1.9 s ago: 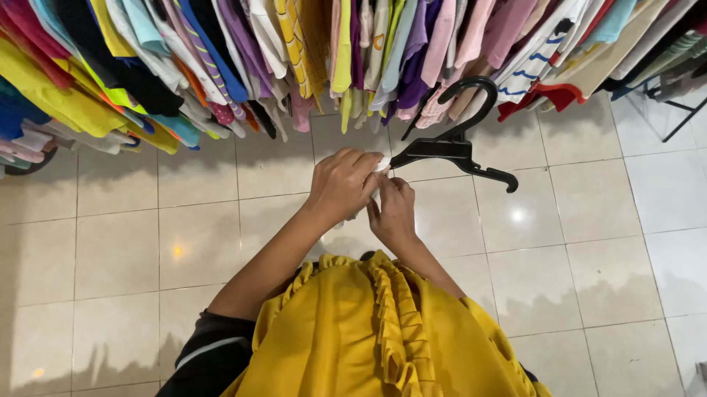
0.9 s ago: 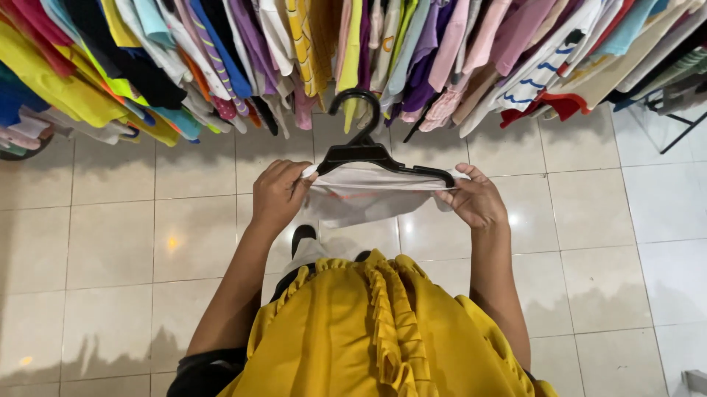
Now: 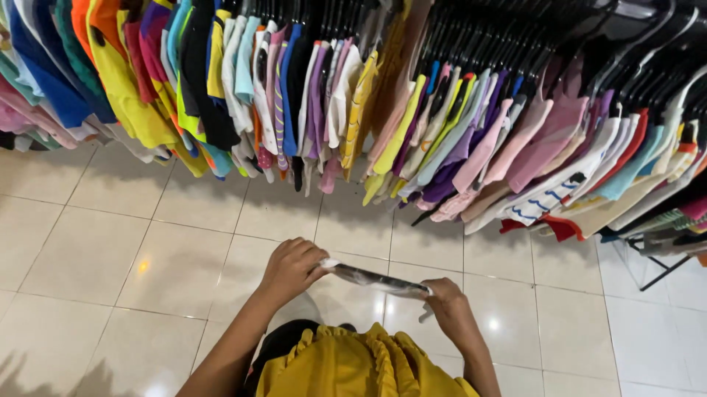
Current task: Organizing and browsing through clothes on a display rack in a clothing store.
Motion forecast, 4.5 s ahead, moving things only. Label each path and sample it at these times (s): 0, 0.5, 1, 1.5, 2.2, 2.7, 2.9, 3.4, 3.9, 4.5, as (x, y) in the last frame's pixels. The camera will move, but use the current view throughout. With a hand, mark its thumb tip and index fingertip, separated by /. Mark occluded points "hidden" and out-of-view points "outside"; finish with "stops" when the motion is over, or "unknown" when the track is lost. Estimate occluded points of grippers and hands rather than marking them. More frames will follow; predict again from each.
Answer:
black plastic hanger: (378, 281) (307, 232) (294, 205) (289, 198) (290, 191) (292, 195) (294, 195) (293, 195) (299, 197) (304, 202)
white Discovery T-shirt: (376, 286) (308, 252) (284, 195) (215, 183) (212, 180) (212, 185) (215, 187) (212, 184) (217, 183) (224, 186)
left hand: (327, 270)/(323, 258) (294, 234)/(305, 225) (276, 210)/(282, 197) (267, 201)/(280, 189) (271, 192)/(283, 184) (274, 197)/(285, 190) (275, 198)/(286, 190) (277, 196)/(286, 188) (282, 198)/(291, 192) (289, 203)/(296, 198)
right hand: (423, 297)/(420, 288) (368, 231)/(365, 216) (331, 55)/(350, 28) (392, 103)/(411, 82) (422, 101)/(433, 82) (400, 75)/(412, 68) (402, 91)/(416, 73) (425, 97)/(440, 82) (365, 97)/(379, 76) (385, 101)/(394, 83)

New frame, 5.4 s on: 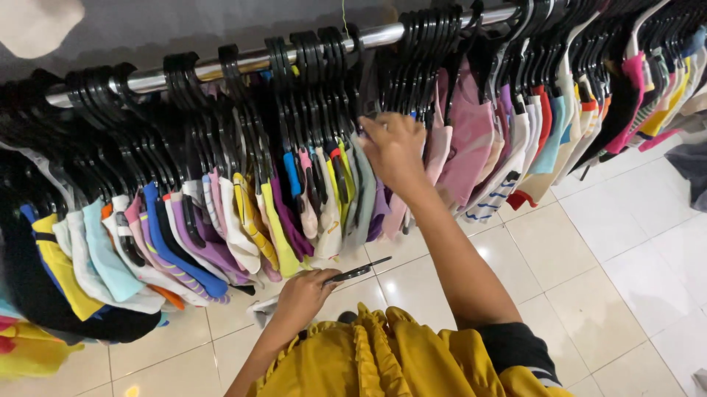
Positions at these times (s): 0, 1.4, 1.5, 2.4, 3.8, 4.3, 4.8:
black plastic hanger: (350, 273) (342, 273) (342, 273) (365, 263) (372, 269) (367, 270) (359, 269)
white Discovery T-shirt: (265, 310) hidden hidden (292, 307) (299, 306) (295, 306) (289, 307)
left hand: (338, 284)/(336, 275) (324, 282)/(329, 272) (324, 284)/(329, 272) (357, 273)/(349, 266) (366, 277)/(358, 272) (362, 277)/(357, 272) (354, 278)/(349, 270)
right hand: (360, 148)/(362, 121) (424, 121)/(444, 101) (426, 130)/(441, 115) (454, 122)/(463, 102) (425, 147)/(431, 131) (421, 141)/(425, 132) (428, 144)/(437, 117)

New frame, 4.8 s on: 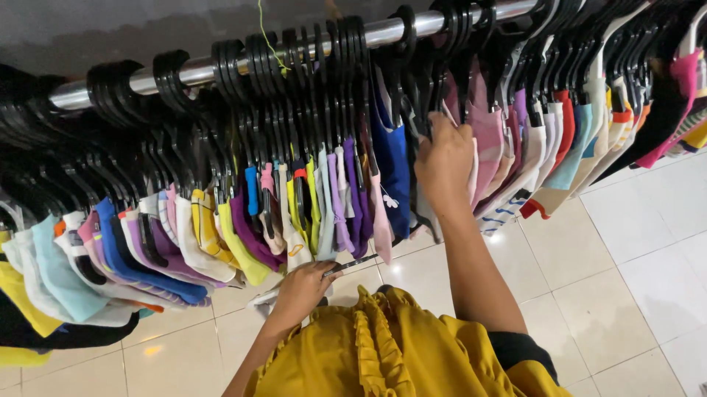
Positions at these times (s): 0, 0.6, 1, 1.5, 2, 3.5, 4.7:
black plastic hanger: (344, 266) (348, 268) (351, 267) (351, 267) (389, 260) (504, 315) (485, 320)
white Discovery T-shirt: (266, 300) (265, 303) (269, 301) (269, 299) (297, 276) (401, 329) (392, 340)
pink printed T-shirt: (486, 132) (486, 132) (486, 132) (475, 108) (456, 147) hidden (437, 104)
left hand: (336, 275)/(333, 265) (339, 277)/(334, 267) (343, 276)/(338, 265) (342, 276)/(337, 266) (379, 272)/(372, 259) (489, 318)/(477, 300) (468, 330)/(455, 308)
right hand: (426, 139)/(440, 109) (422, 145)/(427, 121) (410, 151)/(411, 128) (437, 145)/(460, 117) (476, 178)/(483, 161) (421, 329)/(424, 325) (430, 360)/(432, 355)

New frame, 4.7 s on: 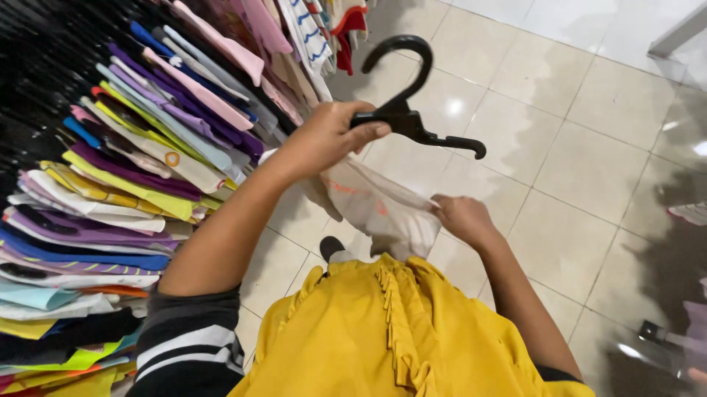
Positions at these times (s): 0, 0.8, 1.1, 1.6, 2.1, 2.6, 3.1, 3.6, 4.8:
black plastic hanger: (400, 119) (345, 139) (330, 138) (279, 138) (323, 125) (304, 68) (340, 31) outside outside
white Discovery T-shirt: (376, 210) (352, 195) (333, 196) (305, 163) (353, 161) (361, 90) (396, 67) (261, 14) (289, 51)
left hand: (388, 134)/(379, 133) (347, 149)/(343, 149) (321, 148)/(321, 147) (278, 149)/(282, 155) (327, 142)/(312, 144) (313, 80)/(289, 73) (281, 83)/(273, 84) outside (347, 111)/(327, 96)
right hand: (430, 210)/(433, 208) (470, 144)/(465, 141) (442, 103)/(432, 107) (360, 64)/(366, 72) (325, 93)/(329, 83) (369, 56)/(352, 42) (422, 57)/(412, 40) (381, 67)/outside (276, 49)/(265, 24)

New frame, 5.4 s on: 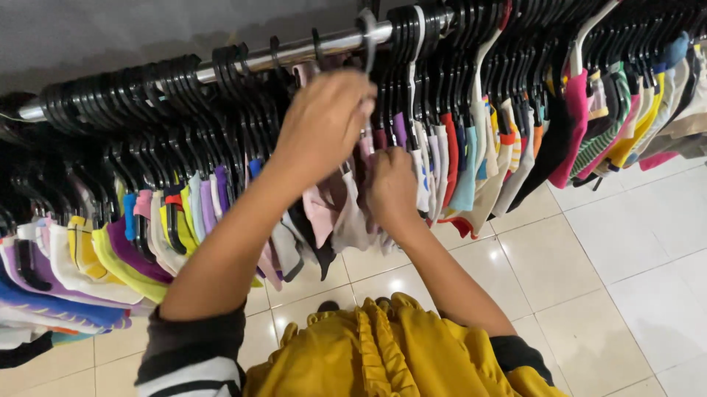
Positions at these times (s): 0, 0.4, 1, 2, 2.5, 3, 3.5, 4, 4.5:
red-patterned shirt with blue collar on hanger: hidden hidden hidden hidden (381, 201) (387, 181) (380, 192) (403, 224) (420, 313)
white shirt with blue wavy stripes: (422, 182) (406, 229) (408, 224) (359, 203) (345, 230) stops
left hand: (366, 107)/(367, 94) (373, 55)/(363, 3) (369, 65)/(363, 21) (369, 62)/(358, 3) (377, 65)/(361, 13) (392, 42)/(374, 27) (393, 60)/(382, 11) (381, 106)/(375, 71) (401, 357)/(402, 340)
right hand: (372, 173)/(378, 154) (413, 170)/(422, 155) (420, 168)/(428, 156) (363, 193)/(372, 167) (394, 169)/(401, 154) (406, 166)/(413, 151) (392, 166)/(401, 169) (488, 223)/(489, 221) (534, 362)/(547, 351)

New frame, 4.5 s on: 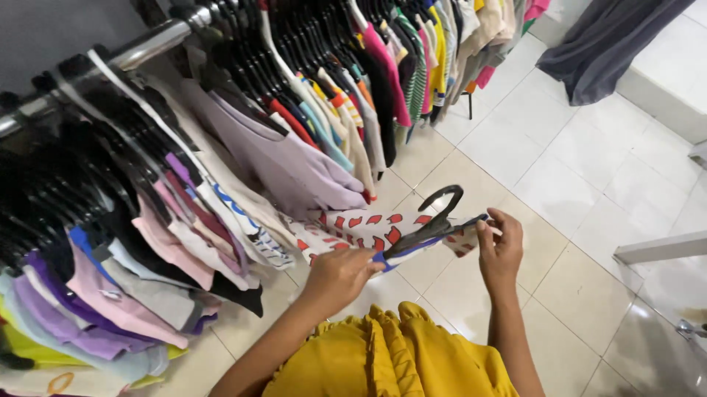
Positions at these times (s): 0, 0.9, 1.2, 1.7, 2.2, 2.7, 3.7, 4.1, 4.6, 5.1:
red-patterned shirt with blue collar on hanger: (381, 235) (463, 273) (471, 260) (416, 264) (312, 194) (281, 169) (306, 182) stops
left hand: (379, 269)/(374, 256) (435, 285)/(428, 282) (427, 283)/(427, 275) (332, 210)/(318, 192) (278, 214)/(284, 217) (304, 236)/(299, 225) (253, 43)/(232, 37) (256, 42)/(230, 36) (255, 29)/(223, 12) (255, 31)/(221, 12)
right hand: (476, 224)/(482, 212) (493, 242)/(493, 230) (519, 250)/(525, 218) (442, 258)/(446, 257) (357, 173)/(356, 171) (299, 130)/(307, 133) (293, 150)/(297, 131) (319, 123)/(323, 99) (325, 117)/(333, 101) (306, 111)/(314, 95)

